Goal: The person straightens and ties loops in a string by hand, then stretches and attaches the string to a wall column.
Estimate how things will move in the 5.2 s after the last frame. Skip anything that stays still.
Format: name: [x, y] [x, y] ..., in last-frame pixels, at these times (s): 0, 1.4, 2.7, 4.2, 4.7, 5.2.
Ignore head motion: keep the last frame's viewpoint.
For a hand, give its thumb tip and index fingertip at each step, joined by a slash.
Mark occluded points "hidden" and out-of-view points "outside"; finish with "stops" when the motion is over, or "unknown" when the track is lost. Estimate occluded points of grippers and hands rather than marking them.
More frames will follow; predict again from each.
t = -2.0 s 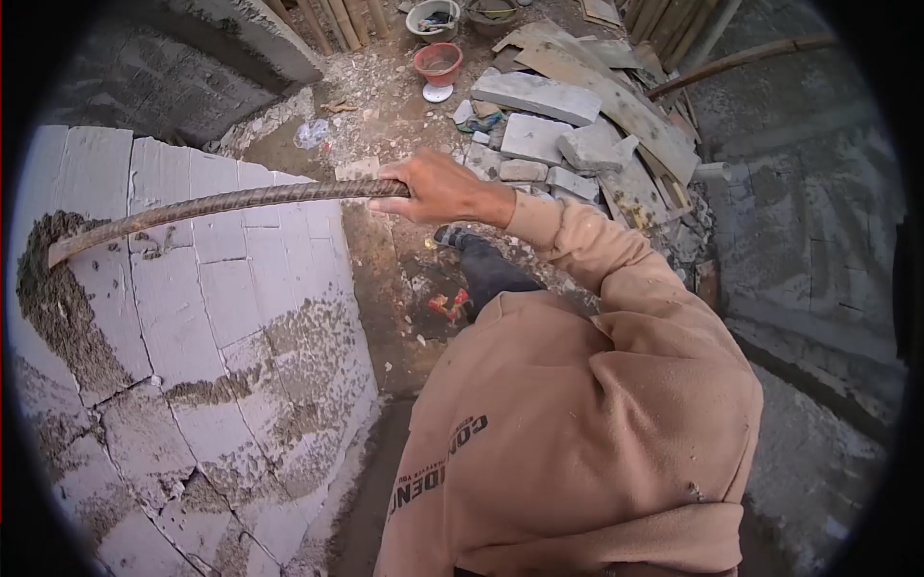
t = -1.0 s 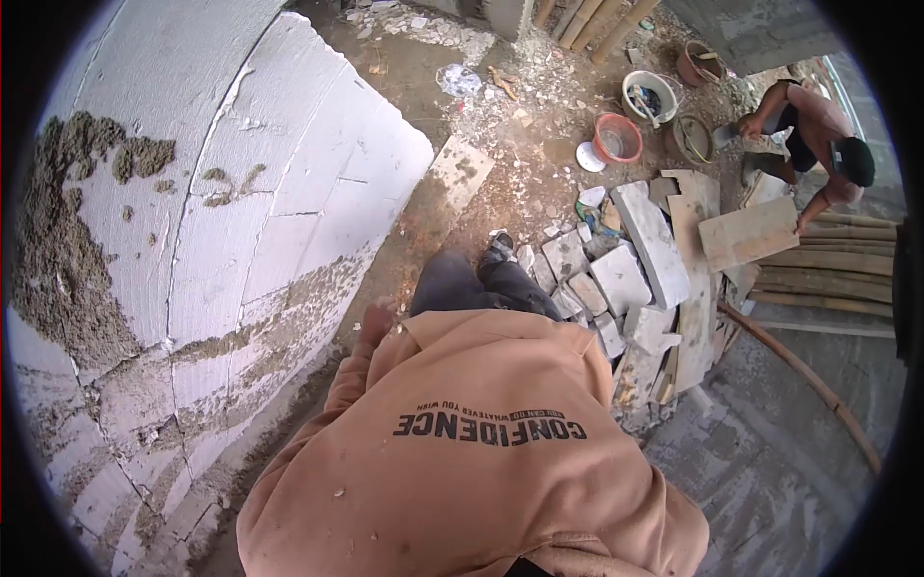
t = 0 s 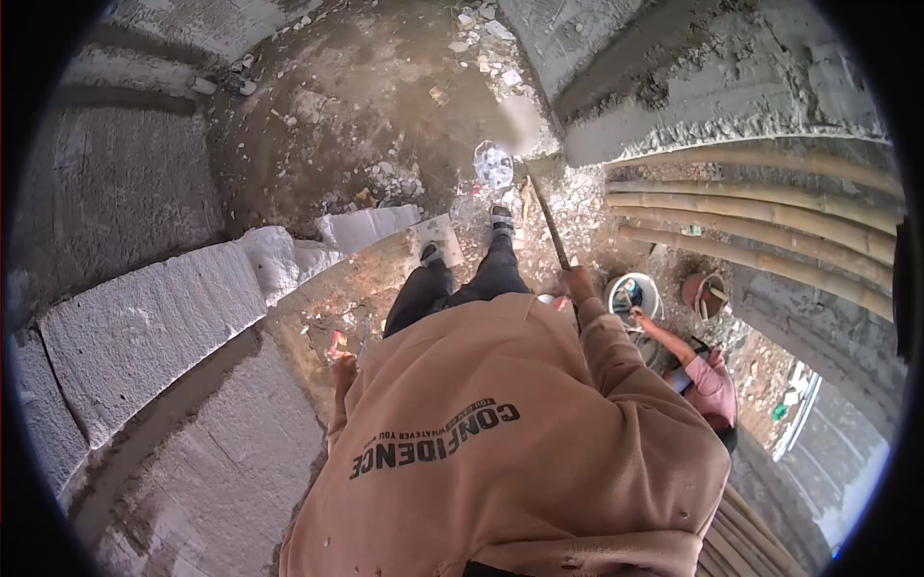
left hand: [358, 354]/[358, 350] outside [452, 362]/[451, 354] [336, 429]/[357, 431] [447, 358]/[445, 359] [448, 291]/[447, 294]
right hand: [561, 270]/[567, 277] [560, 235]/[558, 234] [558, 260]/[557, 261] [547, 262]/[548, 262] [555, 248]/[557, 251] [518, 125]/[520, 129]

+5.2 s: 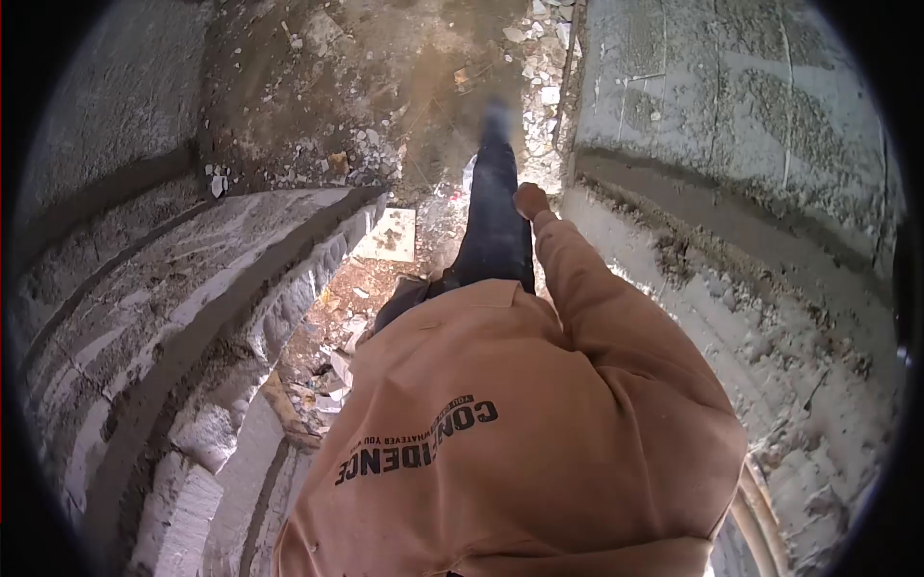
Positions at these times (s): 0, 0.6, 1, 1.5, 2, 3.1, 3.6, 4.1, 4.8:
thin white string: hidden hidden [431, 97] [438, 107] [443, 99] [445, 101] [449, 101] [450, 97] [438, 87]
left hand: [378, 331]/[377, 329] [449, 209]/[423, 223] [440, 192]/[423, 204] [445, 206]/[431, 217] [441, 206]/[427, 214] [443, 211]/[429, 220] stops
right hand: [521, 190]/[522, 191] [492, 114]/[493, 114] [443, 98]/[443, 100] [438, 103]/[439, 105] [448, 90]/[449, 91] [443, 99]/[447, 99] [449, 96]/[449, 97] [449, 91]/[450, 92] [436, 80]/[436, 81]

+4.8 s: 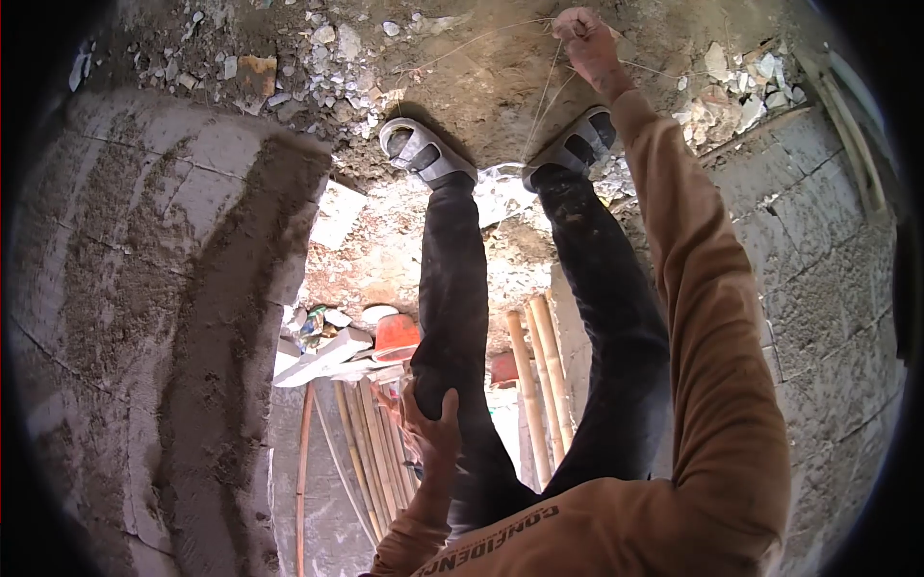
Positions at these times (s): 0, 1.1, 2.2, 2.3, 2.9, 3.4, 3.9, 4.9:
thin white string: [559, 43] [550, 181] [535, 270] [538, 274] [554, 452] [499, 446] [489, 422] [497, 412]
left hand: [450, 392]/[419, 379] [461, 153]/[452, 123] [488, 203]/[490, 201] [502, 213]/[505, 210] [503, 390]/[506, 370] [436, 413]/[439, 405] [396, 422]/[388, 402] [492, 305]/[480, 280]
right hand: [565, 24]/[561, 23] [553, 176]/[552, 180] [540, 293]/[538, 291] [540, 295]/[539, 294] [554, 479]/[555, 475] [504, 436]/[507, 430] [506, 415]/[510, 410] [470, 470]/[472, 463]

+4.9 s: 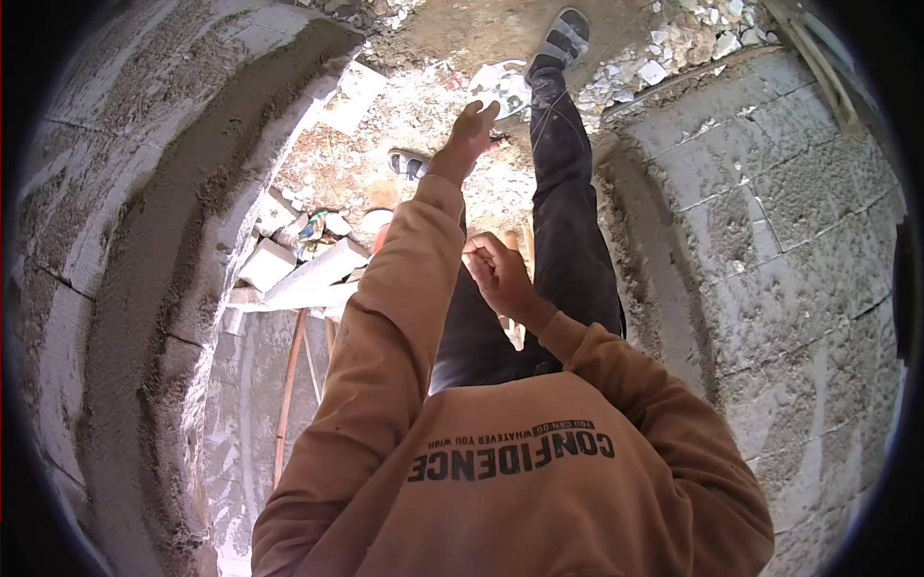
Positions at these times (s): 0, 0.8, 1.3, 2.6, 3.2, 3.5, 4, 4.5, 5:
thin white string: [498, 188] [496, 195] [531, 205] [559, 217] [753, 238] [709, 280] [534, 416] [360, 498] [366, 473]
left hand: [495, 103]/[485, 104] [491, 78]/[495, 82] [373, 131]/[387, 125] [355, 167]/[368, 159] unknown
right hand: [468, 257]/[470, 254] [467, 296]/[468, 286] [613, 245]/[615, 244] [645, 224]/[642, 228] [720, 214]/[715, 207] [738, 264]/[734, 253] [625, 383]/[630, 366] [507, 446]/[518, 436] [421, 458]/[419, 449]

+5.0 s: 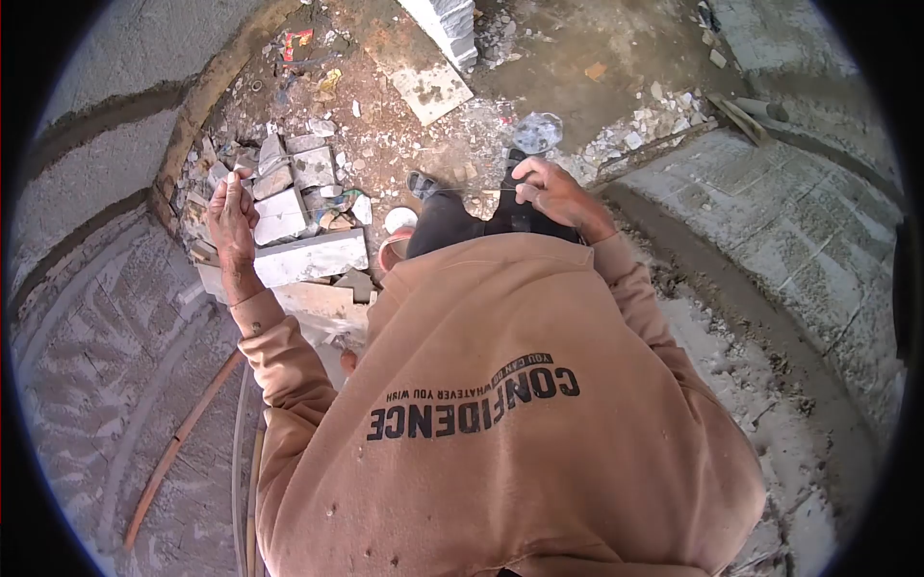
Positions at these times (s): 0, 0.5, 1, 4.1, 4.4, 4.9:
thin white string: [448, 189] [326, 236] [282, 264] hidden hidden [160, 178]
left hand: [232, 174]/[249, 172] [204, 216]/[212, 204] [187, 228]/[192, 218] unknown
right hand: [520, 190]/[518, 185] [425, 241]/[435, 244] [343, 278]/[342, 273] unknown

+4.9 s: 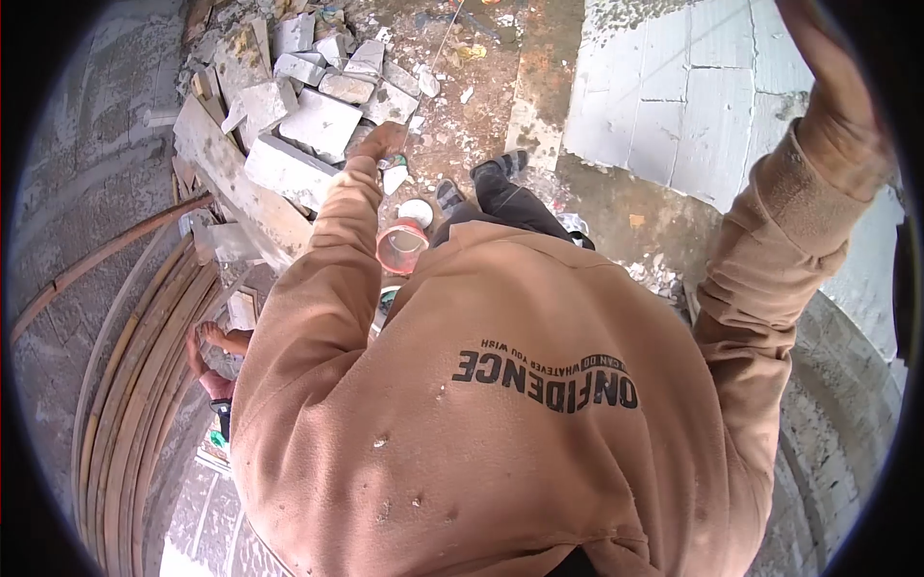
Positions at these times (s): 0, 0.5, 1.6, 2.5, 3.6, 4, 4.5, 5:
thin white string: [445, 36] [563, 207] [699, 282] [394, 241] [433, 232] [418, 206] [408, 199] [451, 218]
left hand: [413, 131]/[406, 144] [452, 171]/[463, 184] [399, 80]/[409, 67] [354, 240]/[386, 217] [405, 242]/[402, 262] [370, 159]/[374, 187] [375, 146]/[375, 167] [365, 210]/[376, 216]

